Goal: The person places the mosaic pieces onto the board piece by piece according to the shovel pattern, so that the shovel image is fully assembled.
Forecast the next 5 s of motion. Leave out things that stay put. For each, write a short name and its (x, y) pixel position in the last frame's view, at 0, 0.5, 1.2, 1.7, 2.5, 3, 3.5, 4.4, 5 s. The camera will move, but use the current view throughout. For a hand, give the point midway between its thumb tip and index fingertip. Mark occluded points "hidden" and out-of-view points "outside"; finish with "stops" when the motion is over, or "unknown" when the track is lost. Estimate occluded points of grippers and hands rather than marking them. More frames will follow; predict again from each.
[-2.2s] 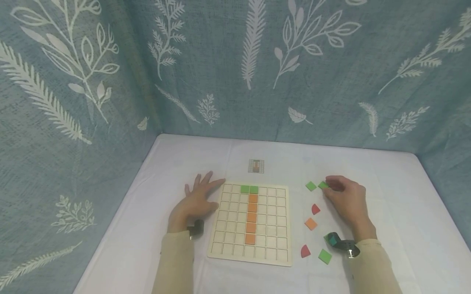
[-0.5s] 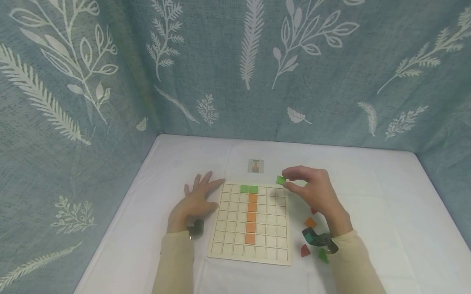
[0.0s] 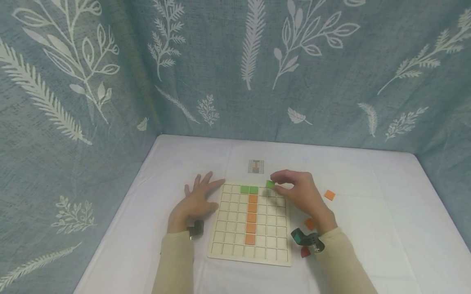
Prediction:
green square tile: (271, 185) (264, 190) stops
right hand: (262, 182) (256, 186) (253, 187) (253, 187) (264, 188) (309, 190) (333, 191) (323, 189) (323, 191)

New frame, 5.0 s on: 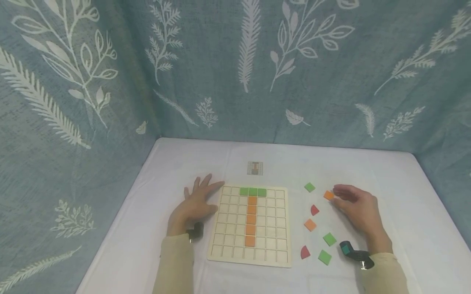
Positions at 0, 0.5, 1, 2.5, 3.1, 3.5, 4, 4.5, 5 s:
orange square tile: (329, 195) (328, 195) (329, 195) (281, 218) (263, 230) stops
right hand: (322, 193) (321, 193) (321, 193) (275, 215) (256, 226) (253, 227) (252, 227) (251, 226) (274, 201)

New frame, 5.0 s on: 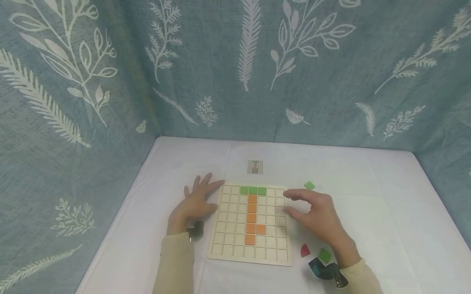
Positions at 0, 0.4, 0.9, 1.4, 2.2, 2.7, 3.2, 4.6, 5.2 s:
green square tile: (310, 185) (310, 185) (310, 185) (310, 185) (309, 186) (309, 185) (296, 196) (242, 238) (239, 238)
right hand: (274, 200) (300, 185) (310, 177) (303, 180) (301, 183) (301, 183) (288, 194) (233, 234) (229, 235)

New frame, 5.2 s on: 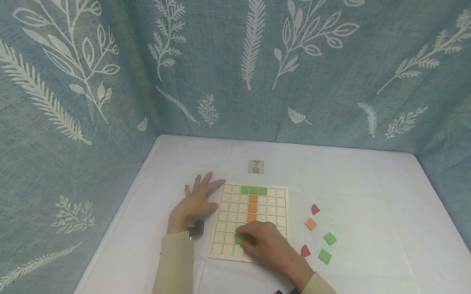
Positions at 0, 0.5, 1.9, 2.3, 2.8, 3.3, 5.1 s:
green square tile: (330, 238) (330, 238) (330, 238) (329, 237) (328, 237) (328, 235) (265, 239)
right hand: (230, 235) (231, 234) (317, 229) (318, 233) (319, 232) (319, 231) (257, 234)

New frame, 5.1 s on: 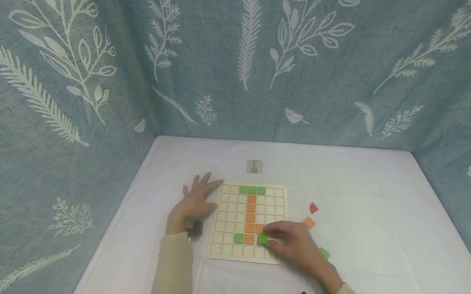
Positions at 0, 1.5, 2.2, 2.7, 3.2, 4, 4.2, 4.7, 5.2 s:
orange square tile: (310, 222) (310, 222) (310, 222) (310, 222) (310, 222) (309, 222) (309, 222) (310, 220) (292, 220)
right hand: (255, 235) (251, 235) (294, 223) (309, 221) (302, 223) (299, 220) (300, 219) (300, 217) (284, 218)

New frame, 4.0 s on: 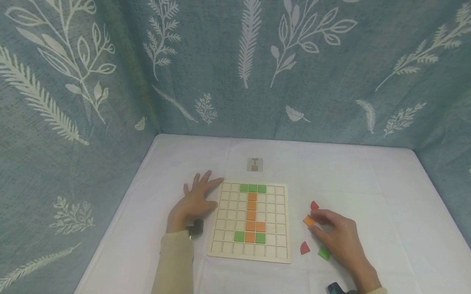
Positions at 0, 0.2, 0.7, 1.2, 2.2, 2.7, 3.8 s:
orange square tile: (309, 220) (309, 220) (310, 219) (293, 218) (261, 216) (249, 219) (239, 224)
right hand: (300, 219) (300, 218) (300, 215) (285, 216) (254, 212) (240, 215) (230, 220)

